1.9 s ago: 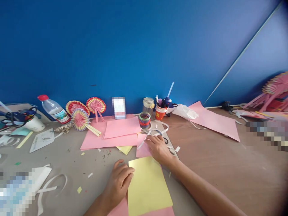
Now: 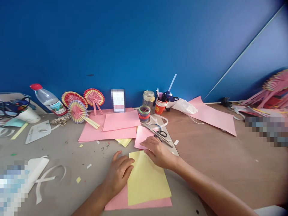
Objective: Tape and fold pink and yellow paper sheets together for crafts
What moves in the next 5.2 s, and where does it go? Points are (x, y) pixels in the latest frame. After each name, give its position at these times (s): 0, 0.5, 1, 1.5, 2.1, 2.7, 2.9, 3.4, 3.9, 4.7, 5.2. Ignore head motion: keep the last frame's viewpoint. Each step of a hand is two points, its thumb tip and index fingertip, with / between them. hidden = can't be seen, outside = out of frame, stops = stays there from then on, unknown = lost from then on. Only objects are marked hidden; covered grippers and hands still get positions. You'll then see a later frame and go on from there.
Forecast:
yellow paper sheet: (147, 177) (146, 181) (151, 183) (152, 190) (150, 191) (147, 192) (147, 192) (147, 193) (145, 192) (145, 190) (145, 189)
pink paper sheet: (138, 186) (140, 182) (150, 179) (155, 182) (154, 182) stops
left hand: (130, 164)/(134, 164) (121, 165)/(126, 157) (130, 198)/(132, 178) (125, 192)/(132, 189) (121, 191)/(128, 192) (121, 191)/(128, 193) (122, 191)/(128, 191) (122, 191)/(128, 193) (122, 191)/(128, 192) (123, 192)/(127, 192) (124, 191)/(130, 184)
right hand: (147, 149)/(141, 147) (145, 152)/(141, 156) (145, 154)/(140, 159) (144, 160)/(139, 165) (143, 162)/(136, 166) (141, 162)/(135, 166) (140, 162)/(135, 167) (140, 163)/(137, 168) (143, 158)/(140, 160) (159, 160)/(152, 163) (159, 171)/(153, 170)

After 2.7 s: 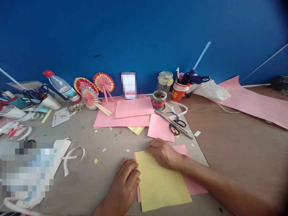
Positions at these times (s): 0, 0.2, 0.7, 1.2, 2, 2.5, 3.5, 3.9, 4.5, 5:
left hand: (134, 176)/(141, 178) (135, 176)/(141, 177) (135, 177)/(141, 178) (135, 176)/(141, 178) (136, 176)/(140, 177) (137, 176)/(143, 170) (140, 179)/(143, 169) (139, 178)/(143, 169) (136, 176)/(142, 170) (137, 177)/(141, 168)
right hand: (154, 150)/(147, 154) (153, 151)/(148, 155) (153, 152)/(150, 156) (157, 147)/(153, 149) (176, 152)/(167, 153) (175, 162)/(167, 160) (174, 177)/(168, 172) (173, 176)/(166, 168) (175, 178)/(165, 167) (174, 180)/(165, 169)

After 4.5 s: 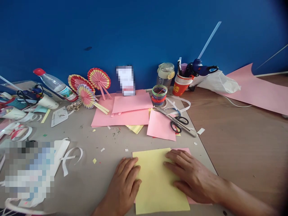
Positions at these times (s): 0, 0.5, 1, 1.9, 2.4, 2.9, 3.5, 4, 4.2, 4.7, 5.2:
roll of white tape: (172, 113) (172, 113) (172, 113) (172, 113) (172, 113) (166, 119) (155, 130) (139, 140) (138, 138) (138, 135) (136, 141)
left hand: (135, 177)/(141, 170) (136, 177)/(140, 168) (138, 179)/(141, 166) (137, 172)/(139, 163) (139, 152)/(142, 151) (139, 151)/(142, 151) (134, 147)/(137, 140) (132, 142)/(133, 140) (131, 140)/(132, 139) (129, 142)/(132, 141) (128, 142)/(133, 147)
right hand: (175, 179)/(165, 168) (175, 181)/(165, 170) (173, 181)/(164, 170) (190, 132)/(180, 126) (172, 108)/(172, 103) (173, 102)/(172, 101) (163, 119)/(159, 118) (153, 143)/(143, 130) (150, 148)/(141, 142) (151, 136)/(145, 135) (141, 155)/(136, 146)

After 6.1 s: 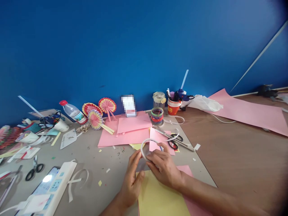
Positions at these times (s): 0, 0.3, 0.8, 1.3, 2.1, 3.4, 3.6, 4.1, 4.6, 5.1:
roll of white tape: (151, 149) (150, 150) (151, 151) (151, 156) (151, 151) (172, 152) (175, 150) (173, 150) (175, 147) (177, 147)
strip of white tape: hidden hidden (143, 165) (144, 170) (144, 162) (154, 166) (154, 165) (154, 165) (154, 162) (154, 162)
left hand: (141, 170)/(139, 154) (139, 166)/(139, 161) (136, 166)/(137, 170) (136, 165)/(135, 169) (132, 162)/(131, 165) (135, 166)/(135, 170) (135, 166)/(135, 169) (135, 165)/(134, 168) stops
right hand: (149, 160)/(148, 161) (150, 160)/(147, 161) (148, 161)/(149, 162) (156, 167)/(152, 168) (154, 160)/(155, 163) (176, 162)/(177, 167) (174, 160)/(175, 162) (183, 165)/(174, 163) (180, 158)/(174, 159) (180, 157)/(177, 159)

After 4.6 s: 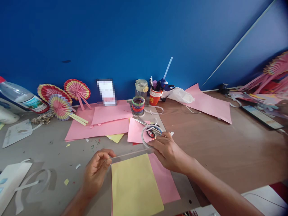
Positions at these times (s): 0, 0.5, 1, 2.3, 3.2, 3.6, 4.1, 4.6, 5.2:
roll of white tape: (152, 137) (153, 137) (152, 137) (152, 133) (149, 123) stops
strip of white tape: (130, 154) (131, 153) (130, 153) (139, 154) (119, 153) (122, 180) (127, 157) (124, 158) (129, 165)
left hand: (109, 158)/(107, 162) (111, 157)/(109, 160) (110, 157)/(108, 161) (112, 169)/(113, 174) (109, 162)/(109, 165) (107, 189)/(106, 188) (104, 162)/(103, 166) (107, 163)/(105, 169) (106, 179)/(104, 177)
right hand: (155, 147)/(150, 148) (155, 146)/(153, 148) (160, 149)/(154, 149) (160, 144)/(155, 146) (153, 134)/(148, 126) (130, 183)/(120, 174) (146, 150)/(148, 157) (148, 148)/(143, 145) (150, 162)/(149, 163)

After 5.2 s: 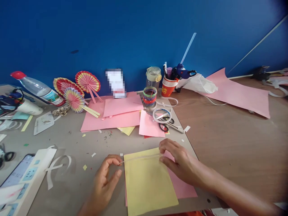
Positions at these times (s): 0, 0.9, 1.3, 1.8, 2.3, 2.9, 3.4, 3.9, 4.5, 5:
yellow paper sheet: (148, 181) (148, 181) (148, 181) (147, 185) (165, 120) (160, 123) stops
strip of white tape: (142, 158) (84, 151) (109, 142) (105, 146) (126, 152) (141, 180) (136, 160) (137, 160) (139, 155) (139, 155)
left hand: (119, 169)/(118, 167) (101, 183)/(94, 167) (118, 174)/(115, 158) (122, 170)/(119, 154) (122, 177)/(123, 171) (118, 193)/(120, 194) (120, 161)/(120, 166) (120, 160)/(121, 165) stops
right hand: (164, 156)/(163, 157) (168, 173)/(155, 158) (167, 174)/(155, 161) (167, 172)/(154, 161) (177, 118)/(178, 104) (150, 175)/(149, 178) (154, 157)/(151, 162) (154, 154)/(155, 163) (157, 148)/(157, 154) (155, 147)/(156, 154)

